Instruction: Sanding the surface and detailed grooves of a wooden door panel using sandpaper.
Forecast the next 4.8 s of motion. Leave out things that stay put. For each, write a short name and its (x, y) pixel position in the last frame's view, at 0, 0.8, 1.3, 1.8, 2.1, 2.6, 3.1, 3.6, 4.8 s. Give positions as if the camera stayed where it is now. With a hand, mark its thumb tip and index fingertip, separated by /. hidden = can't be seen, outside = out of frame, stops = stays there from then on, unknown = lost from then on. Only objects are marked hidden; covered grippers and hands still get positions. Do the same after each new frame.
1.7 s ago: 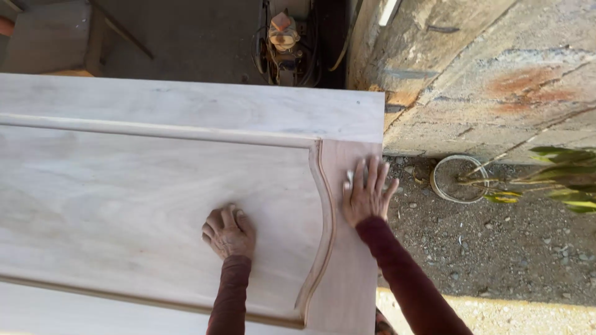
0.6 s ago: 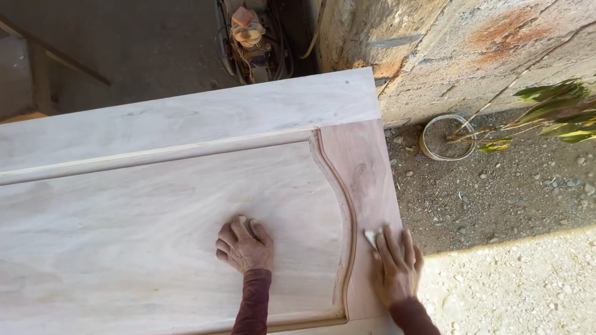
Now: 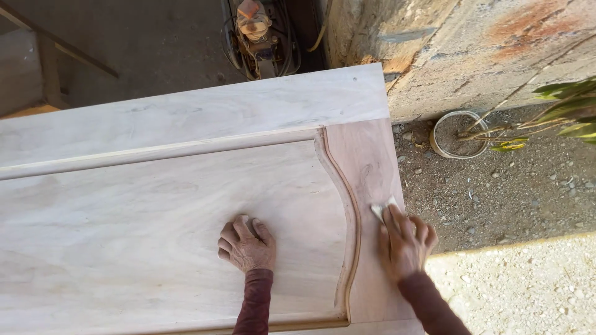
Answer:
folded whitish piece of sandpaper: (384, 210) (390, 179) (392, 190) (406, 205) (398, 141) (380, 138) (388, 174) (381, 222) (393, 223)
left hand: (256, 221)/(243, 217) (254, 222)/(241, 218) (248, 226)/(237, 222) (246, 224)/(236, 222) (245, 225)/(236, 223) (263, 218)/(242, 208) stops
right hand: (385, 228)/(388, 211) (392, 197)/(392, 182) (400, 207)/(395, 190) (412, 226)/(411, 207) (399, 153)/(399, 137) (385, 142)/(376, 129) (393, 183)/(382, 164) (395, 234)/(380, 215) (403, 231)/(396, 213)

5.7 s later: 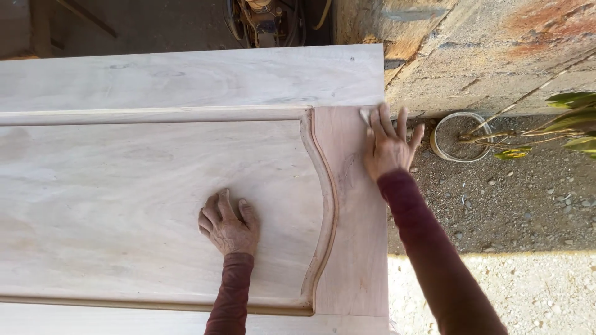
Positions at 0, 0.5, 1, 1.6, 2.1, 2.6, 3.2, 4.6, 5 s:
folded whitish piece of sandpaper: (369, 118) (368, 108) (380, 139) (381, 123) (379, 162) (360, 186) (348, 284) (325, 280) (327, 271)
left hand: (243, 203)/(226, 192) (244, 203)/(227, 193) (245, 205)/(227, 192) (243, 205)/(226, 193) (244, 206)/(227, 194) (246, 203)/(230, 192) (269, 222)/(260, 209) (354, 262)/(352, 250) (354, 246)/(354, 228)
right hand: (371, 132)/(367, 112) (375, 126)/(372, 105) (385, 150)/(386, 131) (389, 133)/(388, 114) (384, 174)/(380, 151) (368, 198)/(363, 177) (355, 295)/(346, 275) (378, 151)/(399, 131) (360, 117)/(368, 87)

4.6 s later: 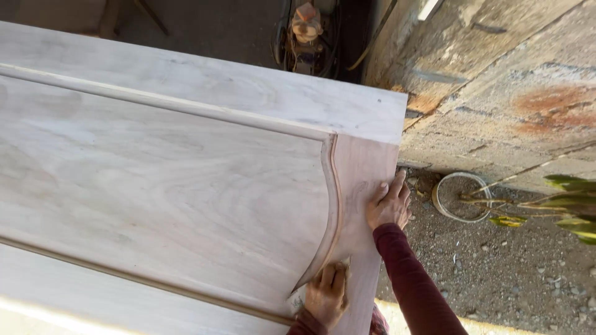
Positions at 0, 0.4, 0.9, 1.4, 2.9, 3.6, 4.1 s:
folded whitish piece of sandpaper: (312, 288) (316, 280) (330, 226) (327, 199) (310, 204) (313, 236) (305, 226)
left hand: (342, 278)/(343, 266) (346, 263)/(349, 246) (351, 210)/(346, 194) (346, 174)/(339, 162) (336, 171)/(325, 161) (338, 204)/(328, 191) (334, 200)/(327, 187)
right hand: (384, 184)/(406, 171) (374, 151)/(386, 127) (363, 123)/(372, 96) (363, 119)/(374, 91) stops

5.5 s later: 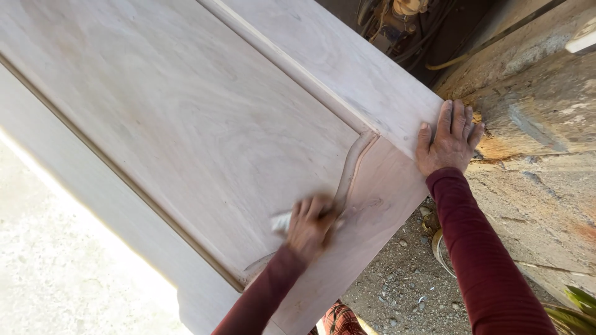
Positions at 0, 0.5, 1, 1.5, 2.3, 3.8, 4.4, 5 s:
folded whitish piece of sandpaper: (292, 222) (308, 209) (240, 297) (272, 272) (318, 212) (226, 297) (205, 279) (199, 181)
left hand: (332, 226)/(336, 214) (350, 211)/(353, 200) (277, 286)/(282, 271) (311, 274)/(314, 254) (358, 216)/(360, 192) (261, 290)/(261, 280) (237, 268)/(238, 255) (227, 198)/(228, 177)
right hand: (425, 125)/(451, 101) (422, 131)/(450, 111) (314, 297)/(326, 260) (374, 185)/(390, 157) (401, 145)/(417, 119) (390, 144)/(422, 120) (399, 147)/(432, 119) (358, 187)/(385, 178)

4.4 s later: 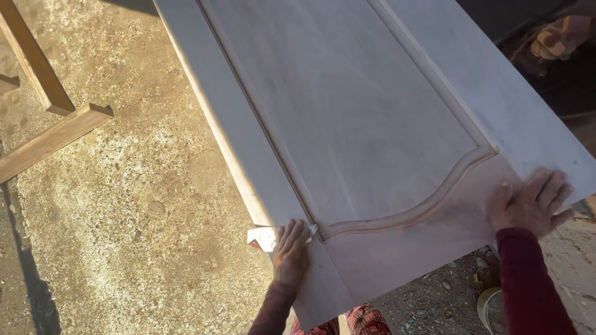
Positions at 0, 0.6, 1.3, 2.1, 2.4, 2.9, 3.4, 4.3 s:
folded whitish piece of sandpaper: (273, 237) (297, 153) (271, 149) (306, 178) (258, 77) (242, 22) (244, 37) (284, 133)
left hand: (301, 240)/(307, 228) (314, 176)/(324, 158) (285, 171)/(292, 163) (304, 198)/(315, 192) (272, 92)/(280, 80) (259, 47)/(270, 37) (253, 56)/(264, 47) (287, 155)/(301, 149)
right hand: (505, 186)/(550, 171) (438, 212)/(472, 213) (415, 245)/(423, 230) (408, 235)/(439, 238) (417, 228)/(442, 235) (388, 213)/(418, 228) (388, 220)/(416, 237) (375, 182)/(412, 204)

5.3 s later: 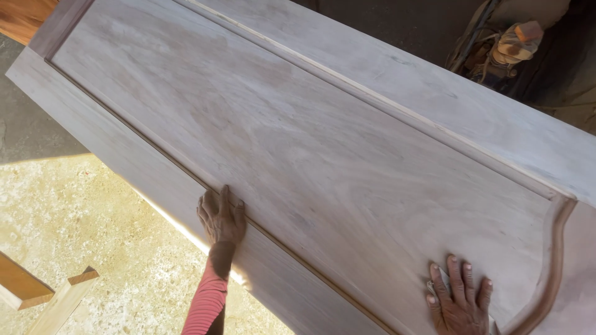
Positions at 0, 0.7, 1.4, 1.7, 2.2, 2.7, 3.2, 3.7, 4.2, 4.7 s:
folded whitish piece of sandpaper: (484, 319) (399, 241) (385, 233) (325, 186) (311, 185) (368, 212) (410, 212) (486, 248) (481, 222) (399, 164)
left hand: (241, 201)/(224, 185) (248, 209)/(229, 192) (246, 208)/(231, 196) (240, 207)/(234, 196) (242, 209)/(235, 198) (246, 207)/(238, 196) (257, 212)/(245, 202) (296, 237)/(281, 227) (305, 242)/(291, 232) (307, 247)/(295, 235)
right hand: (430, 291)/(436, 266) (363, 236)/(354, 214) (353, 235)/(344, 212) (296, 190)/(287, 168) (280, 190)/(273, 170) (337, 213)/(331, 191) (407, 240)/(405, 213) (473, 268)/(485, 240) (472, 234)/(464, 215) (390, 172)/(384, 158)

